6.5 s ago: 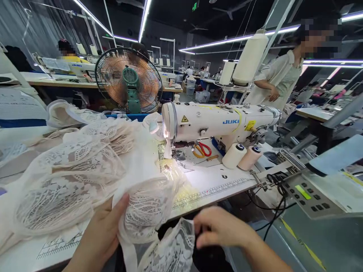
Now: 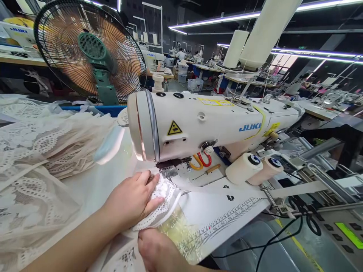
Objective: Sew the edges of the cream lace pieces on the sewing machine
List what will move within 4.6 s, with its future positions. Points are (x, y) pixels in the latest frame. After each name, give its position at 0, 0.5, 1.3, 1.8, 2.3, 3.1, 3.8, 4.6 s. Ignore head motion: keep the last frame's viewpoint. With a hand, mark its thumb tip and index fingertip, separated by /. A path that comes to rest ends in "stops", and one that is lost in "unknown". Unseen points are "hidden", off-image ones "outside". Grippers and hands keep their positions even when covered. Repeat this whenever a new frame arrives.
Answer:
cream lace bra: (142, 223) (133, 231) (128, 234) (126, 222) (125, 213) (124, 211) (140, 208) (141, 199)
left hand: (161, 196)/(158, 178) (143, 204)/(158, 187) (157, 211)/(167, 208) (151, 192)/(162, 191) (148, 180)/(156, 176) (144, 175)/(138, 184) (146, 189)/(154, 179) (145, 214)/(143, 183)
right hand: (129, 243)/(124, 255) (181, 195)/(176, 197) (175, 206)/(171, 208) (178, 207)/(168, 203) (177, 208)/(168, 203) (137, 254)/(137, 239) (170, 211)/(174, 220) (174, 215)/(172, 211)

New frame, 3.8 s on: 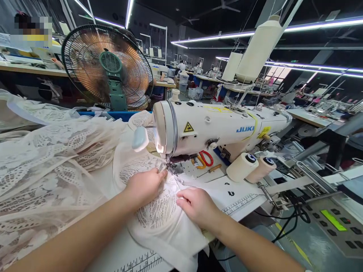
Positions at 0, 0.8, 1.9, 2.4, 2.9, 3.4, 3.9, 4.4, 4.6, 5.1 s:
cream lace bra: (152, 198) (153, 190) (157, 180) (158, 178) (161, 177) (154, 165) (148, 163) (139, 151) (136, 150) hidden
left hand: (157, 182)/(163, 175) (156, 203)/(154, 178) (145, 180)/(146, 157) (144, 170)/(146, 154) unknown
right hand: (179, 201)/(182, 209) (182, 205)/(179, 202) (179, 198)/(173, 184) (202, 216)/(188, 212) (196, 206)/(183, 205) (187, 199)/(177, 192) (185, 200)/(171, 175) (180, 203)/(168, 176) (186, 208)/(168, 180) (186, 211)/(170, 193)

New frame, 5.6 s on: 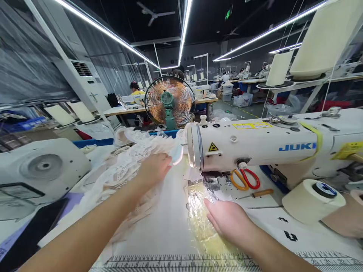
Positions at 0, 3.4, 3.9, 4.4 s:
cream lace bra: (116, 181) outside (183, 268) outside

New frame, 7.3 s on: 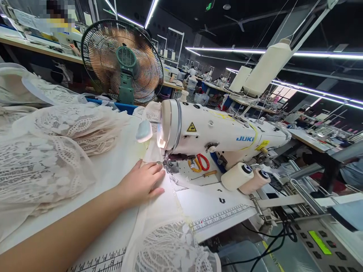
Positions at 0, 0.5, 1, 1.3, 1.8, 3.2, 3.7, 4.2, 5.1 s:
cream lace bra: (164, 242) (163, 232) (157, 220) (153, 214) (147, 209) (134, 213) (135, 209) (134, 203) (134, 196)
left hand: (161, 189)/(163, 177) (160, 185)/(159, 184) (168, 192)/(165, 197) (168, 189)/(165, 190) (168, 187)/(164, 182) unknown

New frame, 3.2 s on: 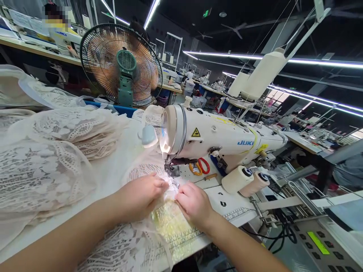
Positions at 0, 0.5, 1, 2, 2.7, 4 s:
cream lace bra: (136, 219) (137, 214) (137, 208) (137, 201) (144, 200) (148, 193)
right hand: (178, 196)/(179, 203) (175, 191)/(174, 198) (178, 192)/(174, 196) (181, 214)/(175, 197) (170, 208)/(165, 196) (172, 194)/(170, 185)

